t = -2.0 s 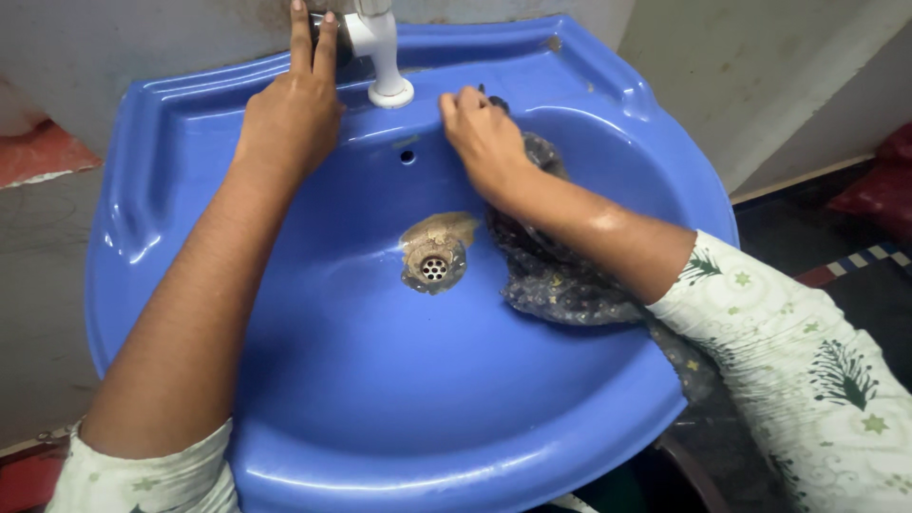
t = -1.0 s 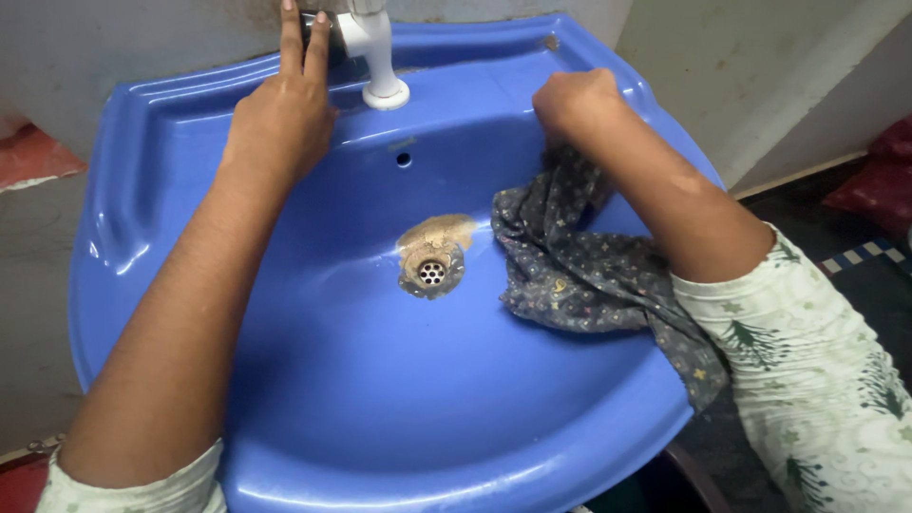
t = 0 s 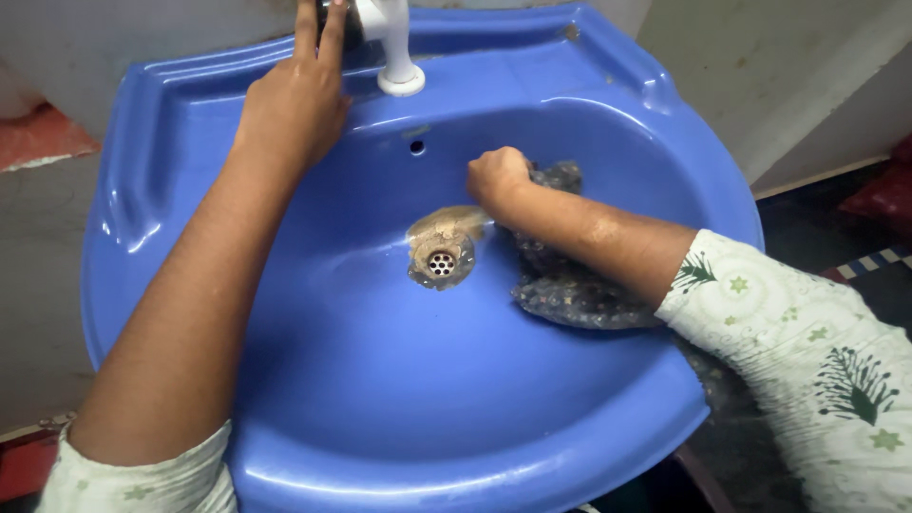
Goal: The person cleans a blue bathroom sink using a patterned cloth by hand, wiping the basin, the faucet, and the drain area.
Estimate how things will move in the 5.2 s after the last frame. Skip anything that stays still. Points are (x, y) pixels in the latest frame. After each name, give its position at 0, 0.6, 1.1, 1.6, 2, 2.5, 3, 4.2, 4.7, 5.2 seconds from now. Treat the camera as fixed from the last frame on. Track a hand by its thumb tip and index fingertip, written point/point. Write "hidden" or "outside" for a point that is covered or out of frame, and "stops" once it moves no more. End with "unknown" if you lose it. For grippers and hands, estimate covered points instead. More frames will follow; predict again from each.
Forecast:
dark patterned cloth: (573, 285) (531, 295) (540, 305) (534, 312) (544, 321) (527, 349) (537, 243) (536, 242) (567, 234) (548, 256)
left hand: (344, 107)/(330, 2) (341, 109)/(325, 6) (327, 72)/(314, 39) (323, 102)/(307, 104) (326, 106)/(303, 106) (323, 105)/(304, 112) (311, 103)/(307, 114) (391, 114)/(385, 107) (378, 109)/(377, 110) (376, 111)/(377, 108)
right hand: (492, 194)/(492, 188) (394, 237)/(374, 211) (444, 260)/(412, 262) (405, 296)/(365, 270) (449, 311)/(408, 297) (450, 321)/(393, 331) (448, 98)/(447, 43) (452, 93)/(467, 75) (566, 65)/(555, 31) (447, 119)/(413, 104)

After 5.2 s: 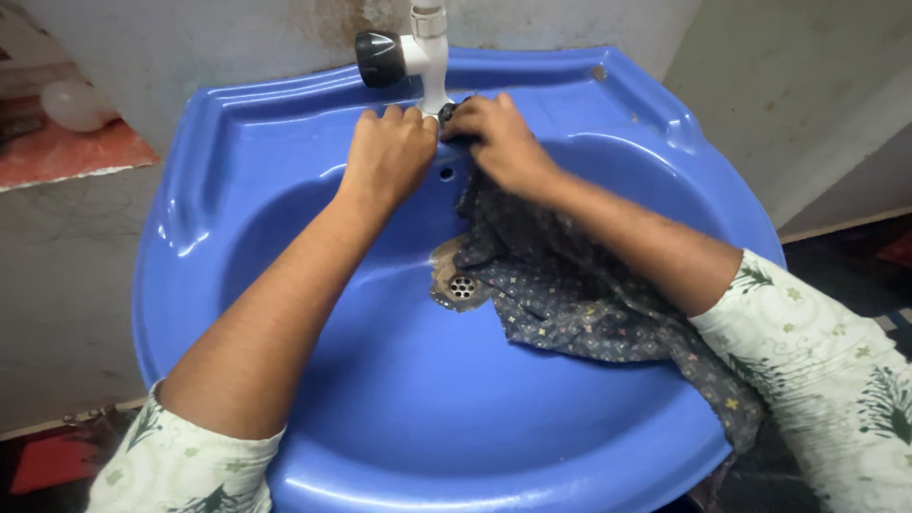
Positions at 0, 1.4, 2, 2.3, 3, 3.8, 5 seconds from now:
dark patterned cloth: (570, 278) (592, 264) (567, 281) (577, 266) (391, 250) (422, 269) (392, 252)
left hand: (416, 139)/(416, 136) (406, 134)/(408, 132) (464, 133)/(430, 101) (433, 146)/(425, 102) (218, 110)/(209, 101) (440, 178)/(412, 107) (351, 132)/(277, 105)
right hand: (480, 148)/(449, 134) (575, 111)/(555, 94) (452, 145)/(446, 86) (491, 114)/(466, 40) (452, 156)/(442, 150) (506, 88)/(494, 79) (511, 112)/(500, 106)

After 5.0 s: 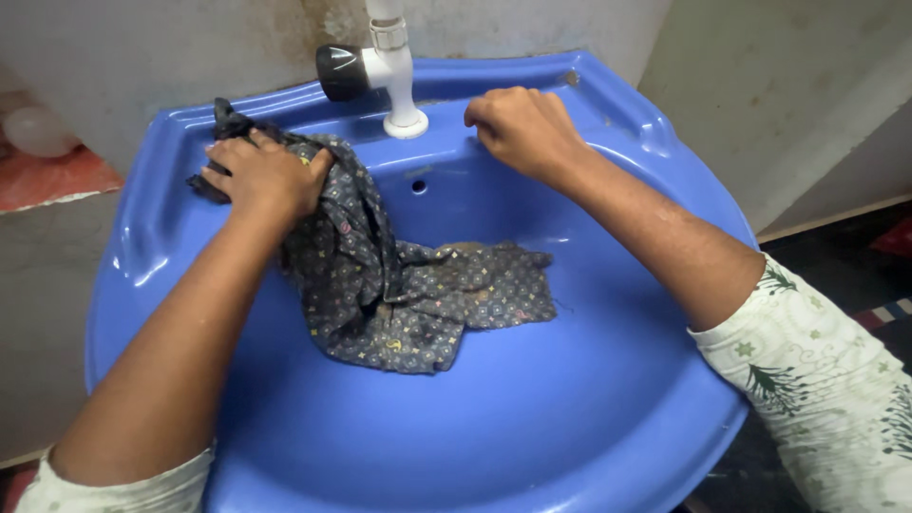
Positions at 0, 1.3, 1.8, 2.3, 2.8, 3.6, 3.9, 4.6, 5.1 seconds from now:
dark patterned cloth: (373, 271) (392, 293) (390, 289) (387, 287) (381, 283) (419, 304) (412, 297) (424, 307) (422, 309)
left hand: (325, 153)/(248, 129) (324, 173)/(310, 155) (280, 144)/(267, 121) (267, 142)/(267, 138) (256, 158)/(245, 146) (390, 234)/(381, 214) (403, 168)/(372, 130) (193, 201)/(181, 178) (210, 238)/(179, 202)
right hand: (483, 126)/(472, 121) (487, 124)/(478, 119) (484, 133)/(479, 126) (480, 138)/(475, 132) (478, 131)/(470, 127) (390, 199)/(372, 177) (386, 180)/(384, 156) (431, 249)/(384, 240) (436, 253)/(383, 251)

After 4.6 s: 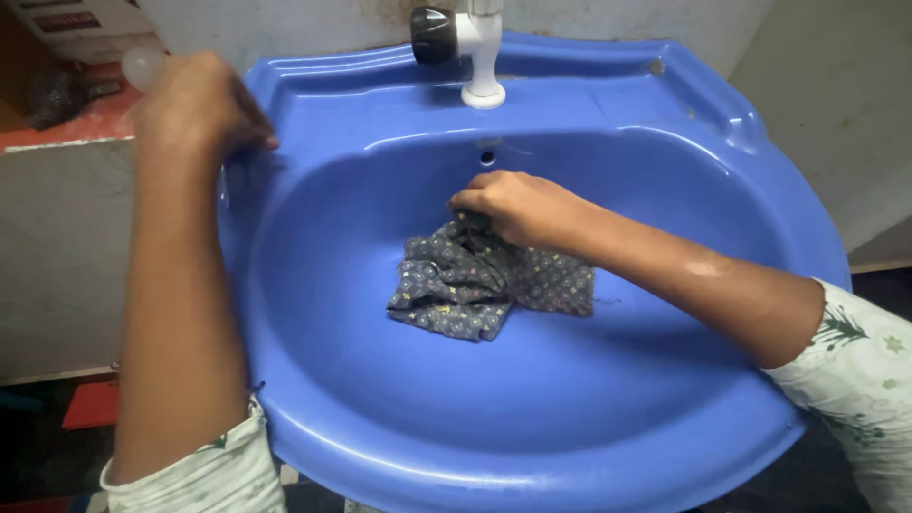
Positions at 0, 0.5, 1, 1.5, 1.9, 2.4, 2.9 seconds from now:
left hand: (271, 138)/(263, 114) (281, 177)/(257, 138) (289, 169)/(270, 130) (237, 112)/(222, 94) (275, 174)/(240, 124) (268, 147)/(270, 130) (298, 107)/(298, 108)
right hand: (493, 217)/(448, 201) (496, 221)/(445, 213) (496, 221)/(444, 215) (497, 224)/(444, 217) stops

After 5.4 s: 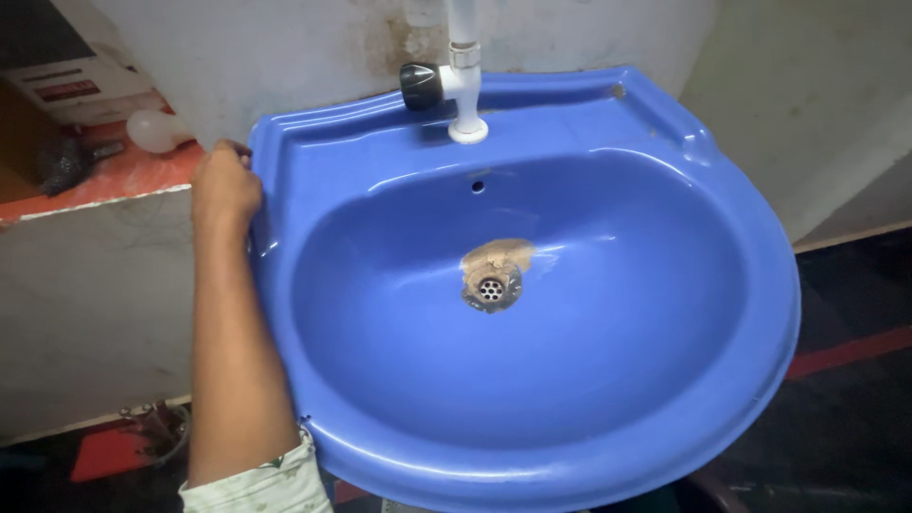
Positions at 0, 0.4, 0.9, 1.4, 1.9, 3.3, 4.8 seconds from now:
dark patterned cloth: hidden (572, 224) (525, 266) (489, 290) (477, 319) (488, 328) (443, 310)
left hand: (240, 162)/(242, 153) (238, 164)/(241, 160) (241, 177)/(239, 166) (256, 171)/(248, 167) (266, 184)/(252, 174) (262, 193)/(231, 158) (257, 173)/(255, 180)
right hand: (812, 12)/outside (485, 113)/(476, 67) (366, 188)/(373, 134) (313, 206)/(320, 161) (347, 260)/(295, 207) (386, 302)/(331, 301) (331, 238)/(292, 219)

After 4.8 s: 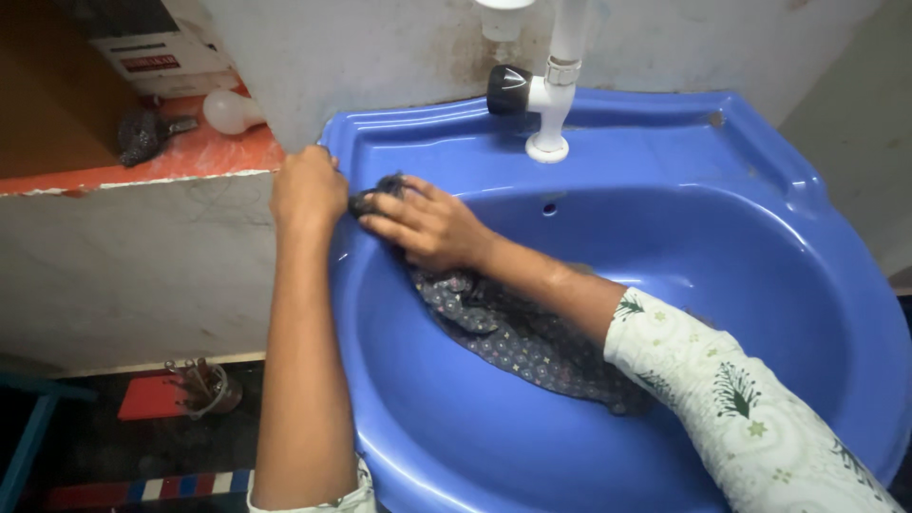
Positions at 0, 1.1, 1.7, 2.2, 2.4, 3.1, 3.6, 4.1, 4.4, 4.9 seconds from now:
dark patterned cloth: (513, 331) (542, 321) (510, 330) (537, 328) (545, 326) (574, 319) (598, 308) (598, 304) (605, 293) (612, 294)
left hand: (332, 163)/(328, 168) (328, 154)/(324, 159) (331, 170)/(317, 163) (327, 169)/(319, 156) (328, 167)/(321, 156) (324, 170)/(317, 157) (328, 167)/(322, 156) (330, 171)/(325, 159) (332, 162)/(326, 156) (346, 169)/(321, 142)
right hand: (403, 240)/(369, 218) (516, 186)/(501, 154) (391, 184)/(358, 160) (484, 163)/(462, 134) (510, 175)/(491, 137) (594, 192)/(558, 162) (667, 160)/(654, 133) (640, 142)/(633, 125) (709, 141)/(705, 135) (676, 140)/(669, 125)

